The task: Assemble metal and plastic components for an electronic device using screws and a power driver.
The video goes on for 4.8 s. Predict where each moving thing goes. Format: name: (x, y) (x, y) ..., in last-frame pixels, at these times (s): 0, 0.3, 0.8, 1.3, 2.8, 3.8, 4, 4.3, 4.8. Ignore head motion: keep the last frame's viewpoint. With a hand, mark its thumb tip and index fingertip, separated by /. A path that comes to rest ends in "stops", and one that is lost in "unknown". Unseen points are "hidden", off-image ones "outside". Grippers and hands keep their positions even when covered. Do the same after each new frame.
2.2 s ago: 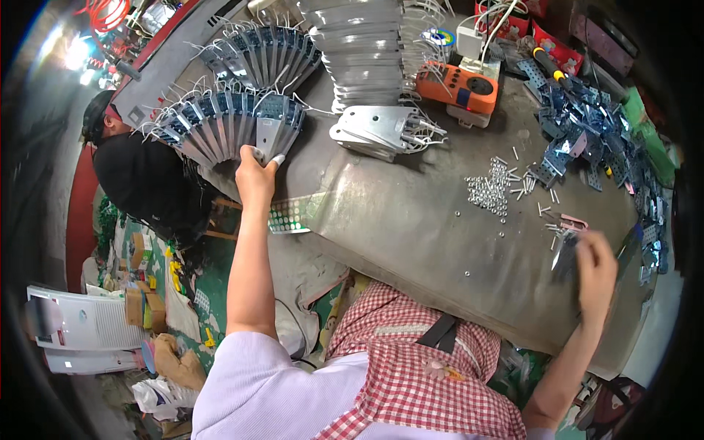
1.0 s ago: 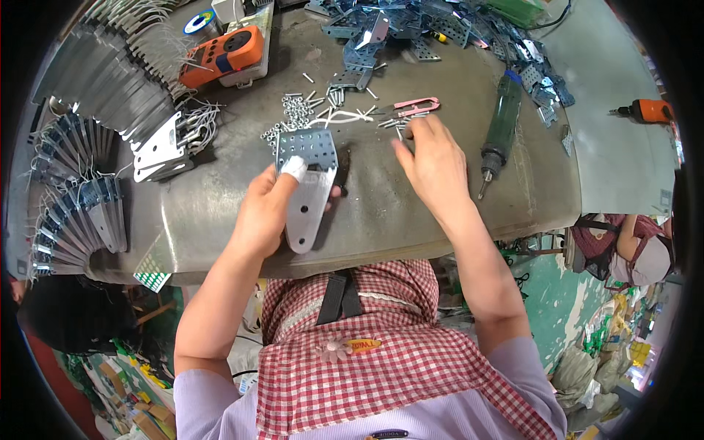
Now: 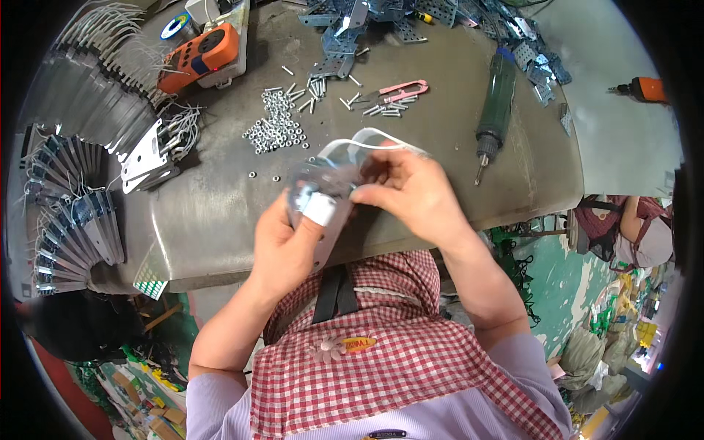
tapered silver heating plate with wires: (328, 229) (317, 207) (336, 217) (363, 158) (388, 215) (380, 219) (392, 203) (362, 221) (349, 242)
perforated blue metal bracket: (323, 185) (303, 145) (325, 148) (349, 93) hidden hidden (363, 152) (351, 173) (345, 188)
perforated blue metal bracket: (333, 66) (333, 66) (333, 66) (333, 66) (356, 165) (346, 165) (351, 154) (340, 173) (337, 188)
dark green electric screwdriver: (495, 108) (495, 108) (495, 108) (495, 108) (495, 108) (495, 108) (495, 108) (495, 108) (468, 155)
left hand: (324, 195)/(332, 180) (295, 171)/(317, 156) (321, 183)/(325, 152) (397, 170)/(366, 110) (321, 173)/(324, 150) (315, 168)/(313, 133) (355, 191)/(332, 171) (345, 201)/(344, 207) (337, 216)/(333, 223)
right hand: (348, 192)/(359, 168) (394, 117)/(406, 105) (331, 175)/(329, 158) (362, 175)/(359, 111) (396, 221)/(385, 150) (397, 230)/(371, 156) (380, 230)/(390, 160) (477, 115)/(484, 95) (497, 143)/(478, 114)

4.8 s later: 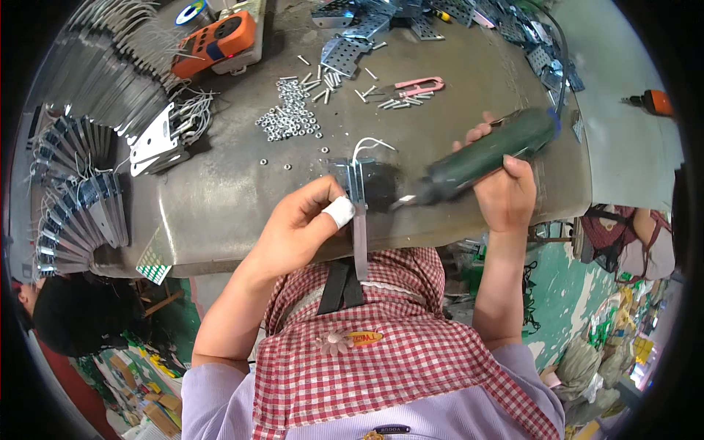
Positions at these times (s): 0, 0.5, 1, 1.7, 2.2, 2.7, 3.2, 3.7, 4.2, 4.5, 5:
tapered silver heating plate with wires: (360, 236) (360, 237) (360, 238) (360, 238) (360, 240) (360, 239) (356, 240) (365, 250) (351, 171) stops
perforated blue metal bracket: (360, 181) (360, 178) (359, 180) (359, 180) (362, 181) (358, 181) (350, 185) (395, 252) (371, 223) stops
perforated blue metal bracket: (351, 181) (351, 177) (349, 180) (349, 180) (354, 182) (348, 181) (338, 184) (377, 252) (360, 225) stops
dark green electric screwdriver: (484, 156) (488, 184) (479, 182) (477, 185) (476, 183) (476, 185) (477, 179) (486, 185) (479, 191) stops
small silver nut: (287, 166) (287, 166) (309, 180) (345, 204) hidden hidden hidden hidden hidden hidden hidden
small silver nut: (263, 162) (263, 162) (263, 162) (263, 162) (263, 162) (263, 162) (263, 162) (263, 162) (305, 187) (337, 207) (341, 208)
left hand: (350, 209)/(345, 216) (347, 202)/(342, 209) (279, 180)/(288, 163) (336, 203)/(325, 190) (354, 219)/(339, 198) (359, 228)/(346, 197) (337, 222)/(330, 190) (357, 260)/(354, 213) (260, 170)/(259, 147) (327, 216)/(312, 199) (320, 203)/(314, 193)
right hand: (511, 148)/(494, 119) (538, 171)/(519, 145) (528, 168)/(508, 142) (529, 172)/(510, 151) (532, 175)/(515, 149) (536, 175)/(518, 144) (519, 168)/(505, 143) (546, 184)/(525, 151) (533, 184)/(514, 151) (531, 180)/(512, 150) (531, 178)/(513, 150)

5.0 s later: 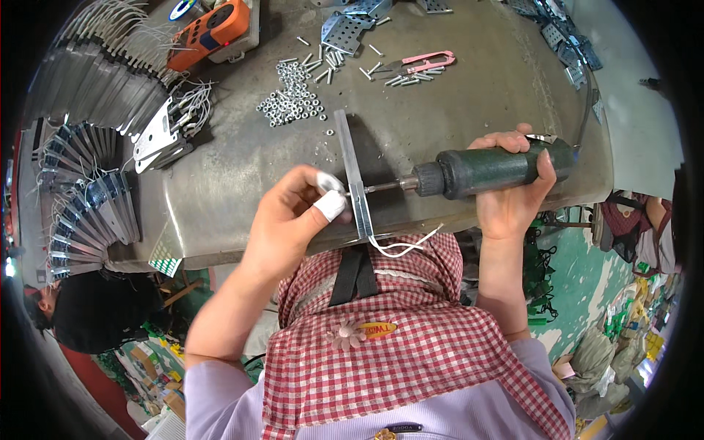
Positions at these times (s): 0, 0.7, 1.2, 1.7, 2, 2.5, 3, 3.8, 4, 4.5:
tapered silver heating plate with wires: (350, 157) (352, 152) (322, 164) (104, 228) stops
tapered silver heating plate with wires: (154, 135) (154, 135) (154, 135) (154, 135) (153, 141) (336, 242) (292, 203) (297, 197) stops
perforated blue metal bracket: (366, 214) (371, 215) (348, 221) hidden hidden hidden hidden hidden hidden hidden
perforated blue metal bracket: (357, 216) (363, 219) (336, 223) (95, 205) (91, 197) stops
perforated blue metal bracket: hidden hidden hidden (422, 6) (422, 152) (341, 179) (282, 139) (280, 134) (287, 140) (290, 142)
dark green electric screwdriver: (489, 172) (492, 172) (511, 68) (517, 67) stops
small silver screw: hidden hidden hidden hidden hidden hidden (330, 140) (317, 144) stops
left hand: (323, 190)/(318, 180) (366, 209)/(346, 205) (321, 191)/(332, 168) (116, 216)/(102, 227) (185, 149)/(167, 109) (318, 190)/(349, 179) (269, 163)/(302, 157) (270, 157)/(299, 150) (282, 166)/(298, 156) (286, 166)/(298, 149)
right hand: (551, 159)/(531, 129) (549, 163)/(532, 129) (497, 42)/(513, 23) (452, 21)/(443, 8) (454, 141)/(446, 140) (351, 168)/(363, 153) (351, 140)/(346, 127) (337, 153)/(338, 139) stops

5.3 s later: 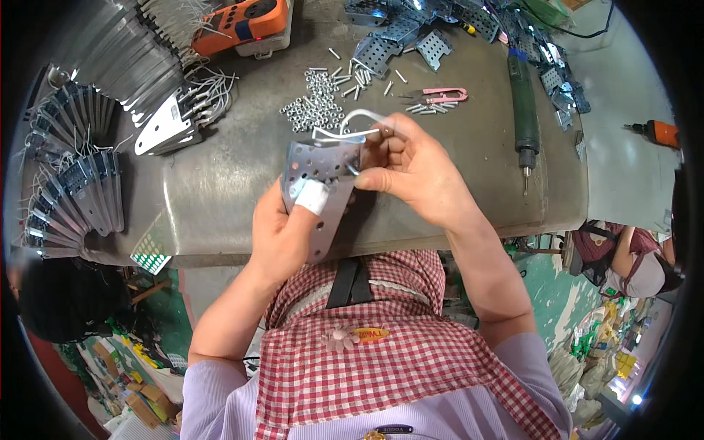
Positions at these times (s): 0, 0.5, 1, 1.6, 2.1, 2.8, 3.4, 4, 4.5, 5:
tapered silver heating plate with wires: (323, 220) (310, 190) (341, 204) (347, 200) (351, 202) (341, 206) (335, 221) (350, 208) (364, 225) (368, 228)
perforated blue metal bracket: (321, 165) (300, 125) (343, 133) (353, 132) (350, 129) (354, 137) (354, 195) (425, 136) (375, 149) (363, 160)
small silver screw: (353, 169) hidden hidden hidden hidden hidden hidden (448, 184) hidden hidden
small silver screw: hidden (387, 77) hidden hidden hidden (364, 125) (349, 171) (443, 114) (386, 136) hidden
left hand: (320, 191)/(330, 171) (288, 151)/(304, 134) (337, 175)/(338, 143) (360, 179)/(348, 145) (356, 175)/(348, 147) (335, 174)/(359, 155) (309, 151)/(370, 164) (365, 176)/(369, 164) (381, 196)/(384, 182) (376, 196)/(383, 207)
right hand: (356, 170)/(364, 152) (396, 82)/(398, 74) (363, 179)/(361, 164) (375, 169)/(377, 158) (368, 171)/(369, 161) (382, 134)/(384, 117) (379, 183)/(375, 166) (449, 125)/(452, 106) (393, 141)/(399, 131) (383, 191)/(375, 178)

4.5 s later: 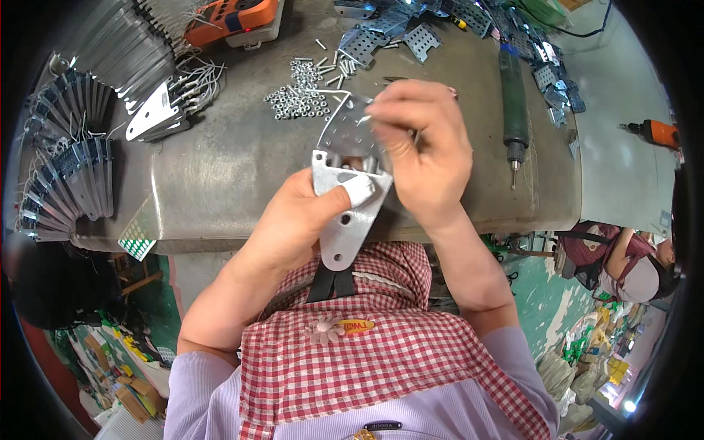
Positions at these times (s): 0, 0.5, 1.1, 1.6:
tapered silver heating plate with wires: (348, 214) (348, 220) (362, 176) (456, 141)
perforated blue metal bracket: (354, 132) (345, 145) (357, 95) (458, 86)
left hand: (360, 181)/(365, 169) (357, 183)/(365, 195) (364, 146)/(374, 123) (338, 56)/(333, 46)
right hand: (373, 125)/(378, 114) (362, 175)/(353, 161) (358, 191)/(345, 116) (457, 154)/(483, 100)

